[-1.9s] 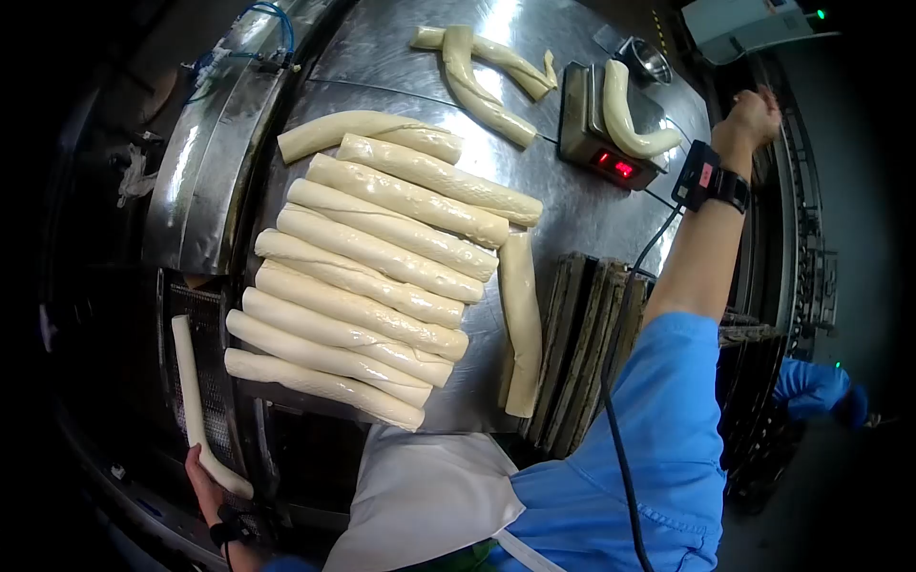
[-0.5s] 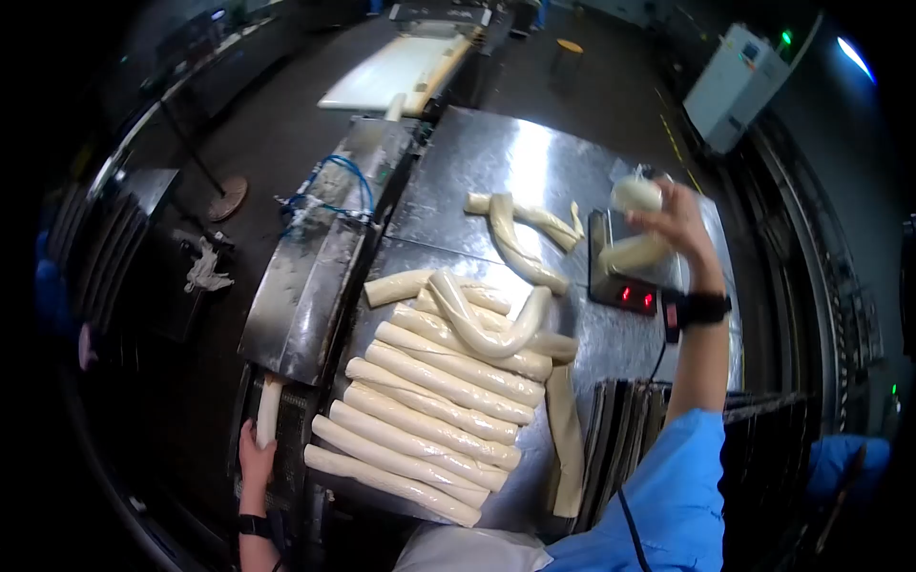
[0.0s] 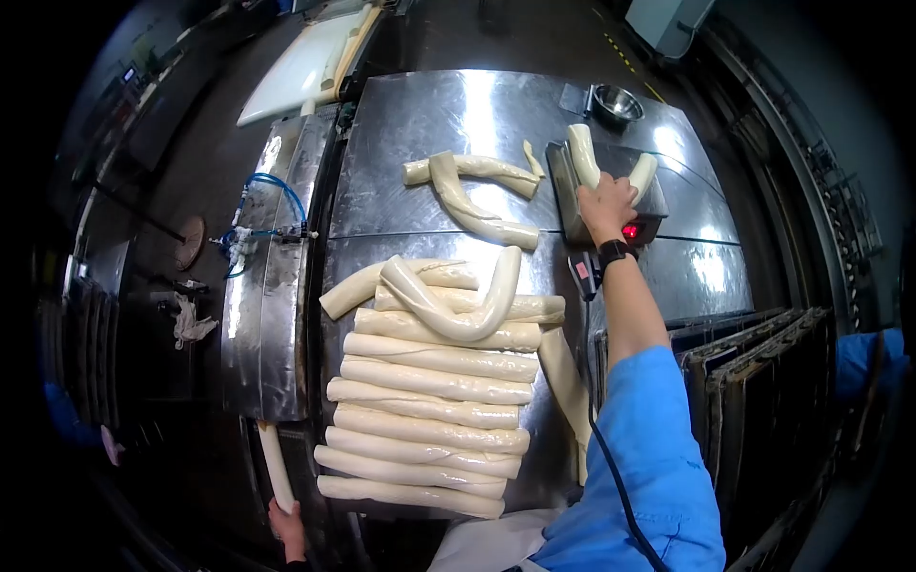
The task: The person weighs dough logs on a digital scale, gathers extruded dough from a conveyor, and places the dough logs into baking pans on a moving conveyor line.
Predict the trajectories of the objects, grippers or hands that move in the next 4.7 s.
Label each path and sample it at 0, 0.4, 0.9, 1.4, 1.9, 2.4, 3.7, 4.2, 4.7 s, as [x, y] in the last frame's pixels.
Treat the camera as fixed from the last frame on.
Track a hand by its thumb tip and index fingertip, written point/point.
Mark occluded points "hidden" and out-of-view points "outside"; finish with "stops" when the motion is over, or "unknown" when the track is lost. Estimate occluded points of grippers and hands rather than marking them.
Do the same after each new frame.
pale dough log: [607, 189] [613, 191] [622, 198] [616, 187] [609, 201] [604, 180] [464, 297] stops
pale dough log: [278, 469] [286, 505] [271, 521] [241, 547] [229, 550] [438, 397] stops
left hand: [295, 507]/[273, 498] [297, 519]/[284, 514] [275, 550]/[277, 539] [251, 570]/[254, 544] [209, 546]/[213, 524] [428, 471]/[414, 445] unknown
right hand: [585, 190]/[603, 181] [580, 183]/[607, 169] [502, 189]/[527, 141] [588, 190]/[614, 157] [589, 207]/[598, 196] [579, 164]/[588, 164] unknown

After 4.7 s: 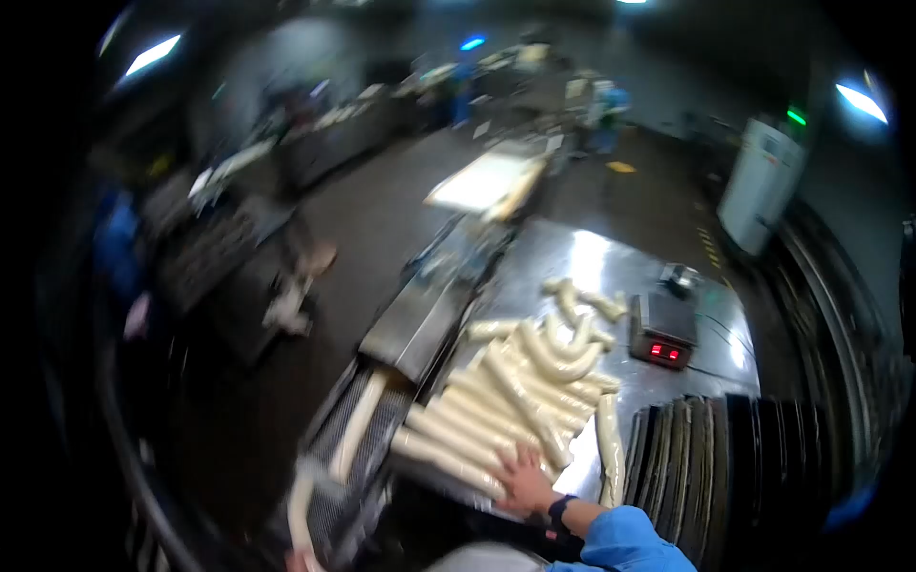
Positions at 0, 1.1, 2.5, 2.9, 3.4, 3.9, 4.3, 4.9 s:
pale dough log: [561, 369] [561, 369] [561, 369] [561, 369] [561, 369] [561, 369] [556, 369] [601, 330]
pale dough log: hidden [278, 565] [659, 319] [658, 318] [651, 313] [595, 377] [603, 378] [603, 378]
pale dough log: [358, 425] [358, 425] [450, 461] [456, 445] [472, 426] [493, 410] stops
pale dough log: hidden [378, 411] [378, 411] [378, 411] [378, 411] [333, 449] [332, 469] [484, 421]

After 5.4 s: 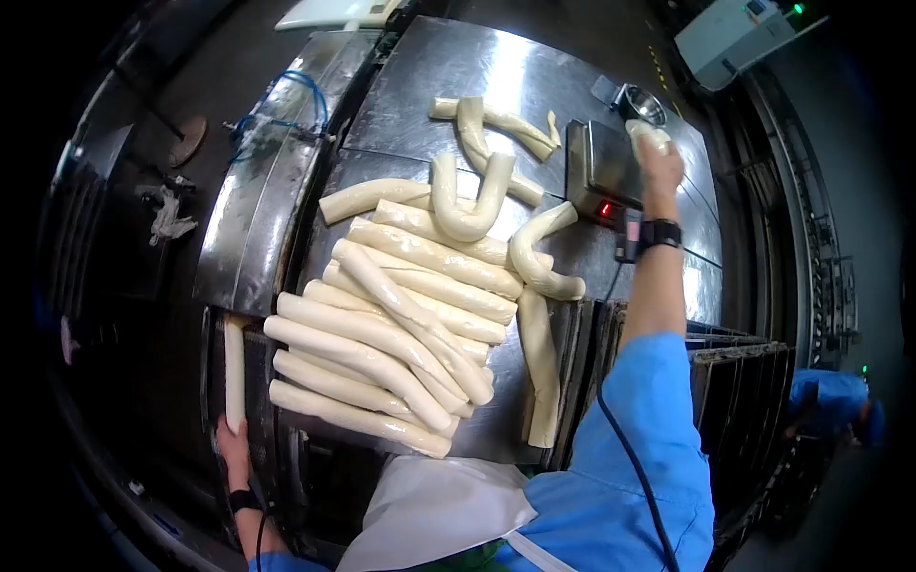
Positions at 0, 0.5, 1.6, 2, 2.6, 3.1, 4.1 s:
pale dough log: [648, 140] [444, 251] stops
pale dough log: [235, 379] [237, 427] [285, 409] [286, 405] [318, 395] [295, 400] [414, 428]
pale dough log: [358, 418] [358, 418] [358, 418] [358, 418] [358, 418] [376, 456] [373, 456]
pale dough log: hidden hidden [250, 349] [250, 349] [250, 349] [251, 387] [241, 457]
left hand: [240, 423]/[220, 411] [239, 446]/[242, 448] [293, 414]/[295, 401] [293, 421]/[274, 406] [237, 495]/[226, 483] [248, 477]/[228, 462] [259, 513]/[236, 499]
right hand: [640, 136]/[653, 140] [559, 158]/[604, 140] [475, 238]/[484, 210] [321, 430]/[282, 399] [385, 447]/[345, 432] [302, 425]/[269, 398] [405, 462]/[387, 412]

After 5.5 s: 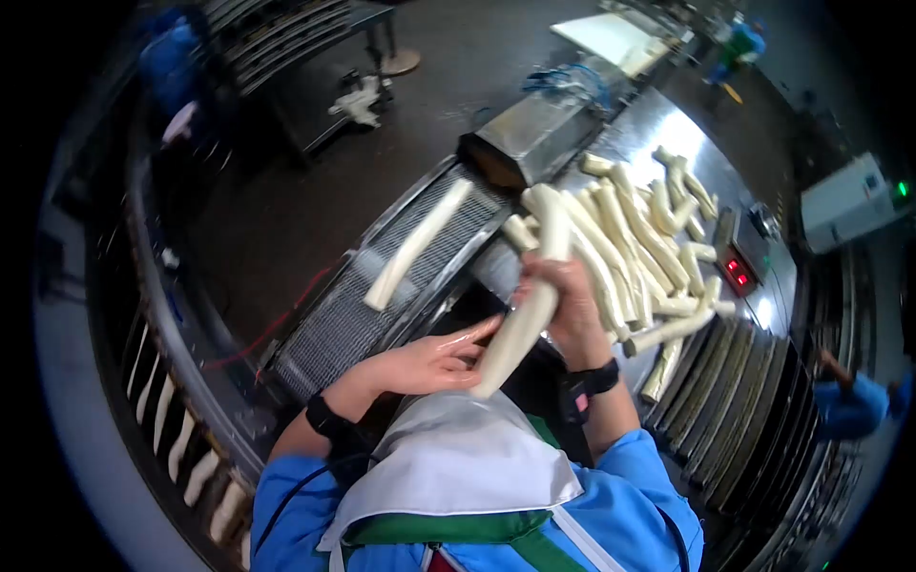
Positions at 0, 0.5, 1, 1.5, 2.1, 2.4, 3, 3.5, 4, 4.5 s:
pale dough log: [590, 265] [590, 265] [590, 265] [575, 242] [571, 240] [569, 241] stops
pale dough log: [541, 290] [681, 310] [672, 317] stops
pale dough log: [418, 243] [399, 257] [379, 283] [347, 325] [313, 309] [353, 244] [376, 264] [356, 293] [343, 311] [323, 372]
pale dough log: hidden [500, 185] [500, 185] [500, 185] [500, 185] [500, 185] [402, 259] [373, 293] [358, 314] [329, 369]
left hand: [474, 376]/[482, 318] [367, 318]/[358, 290] [364, 330]/[349, 308] [345, 342]/[344, 344] [313, 290]/[328, 292] [366, 249]/[368, 232] [373, 320]/[350, 297] [356, 340]/[336, 321] [340, 364]/[318, 345] [316, 392]/[323, 382]
right hand: [544, 264]/[534, 252] [654, 317]/[670, 318] [562, 287]/[572, 254] [582, 317]/[585, 283] [590, 296]/[598, 263] [586, 298]/[588, 274] [578, 332]/[579, 292] [571, 338]/[584, 290] [576, 338]/[593, 283] [548, 324]/[547, 293]

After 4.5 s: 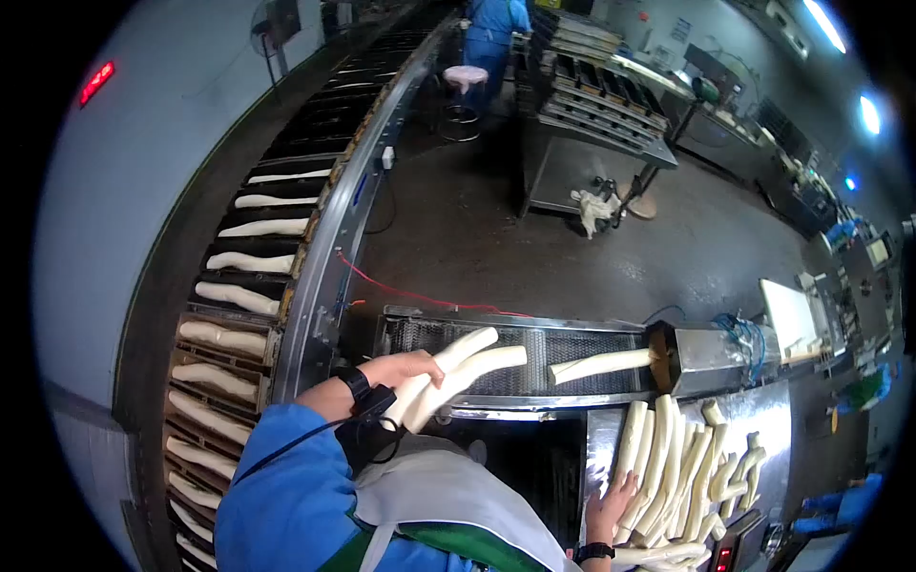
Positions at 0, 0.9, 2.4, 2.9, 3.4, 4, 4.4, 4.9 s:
pale dough log: [434, 369] [326, 103] [325, 117] stops
pale dough log: [458, 379] [301, 112] [313, 131] stops
pale dough log: [601, 365] [601, 365] [601, 365] [574, 326] [372, 57] [325, 101] stops
pale dough log: hidden hidden hidden [603, 347] [603, 347] [603, 347] [610, 351] [561, 242]
left hand: [438, 384]/[443, 381] [324, 79]/[331, 98] [303, 284]/[291, 257] stops
right hand: [601, 490]/[621, 470] [538, 396]/[545, 365] [496, 363]/[499, 319] [554, 328]/[562, 318] [452, 14]/[454, 23] [557, 381]/[565, 340] [594, 387]/[595, 365] [599, 195]/[601, 198]

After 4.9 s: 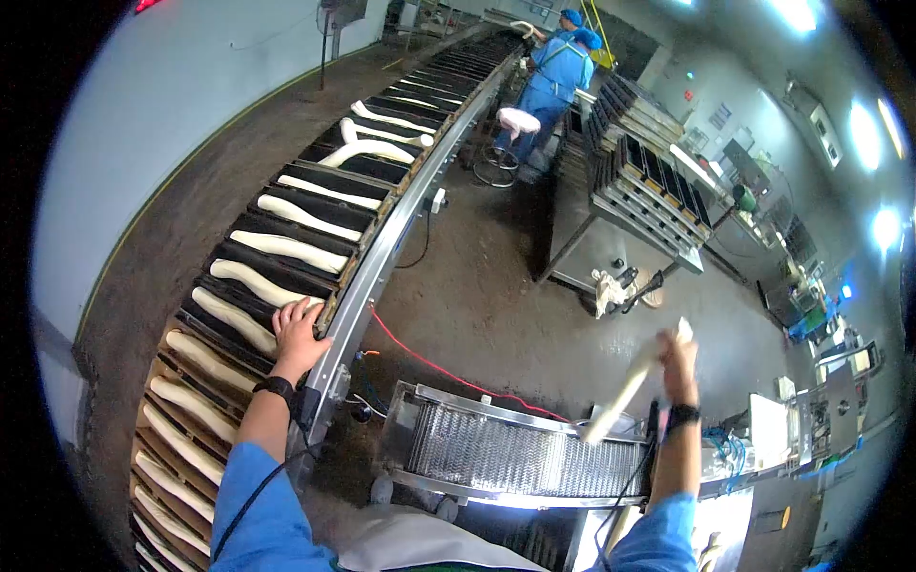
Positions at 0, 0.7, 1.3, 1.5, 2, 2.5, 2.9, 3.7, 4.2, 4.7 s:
pale dough log: hidden hidden [654, 491] [654, 489] [655, 485] [642, 501] [649, 563] [633, 563] stops
left hand: [328, 341]/[320, 306] [329, 342]/[319, 307] [330, 309]/[318, 288] [427, 349]/[433, 325] [619, 484]/[634, 462] [631, 502]/[631, 485] [648, 564]/[638, 563] [637, 544]/[631, 545] [628, 510]/[624, 509] [679, 535]/[674, 530]
right hand: [665, 332]/[664, 333] [566, 342]/[574, 314] outside outside outside outside outside outside outside outside

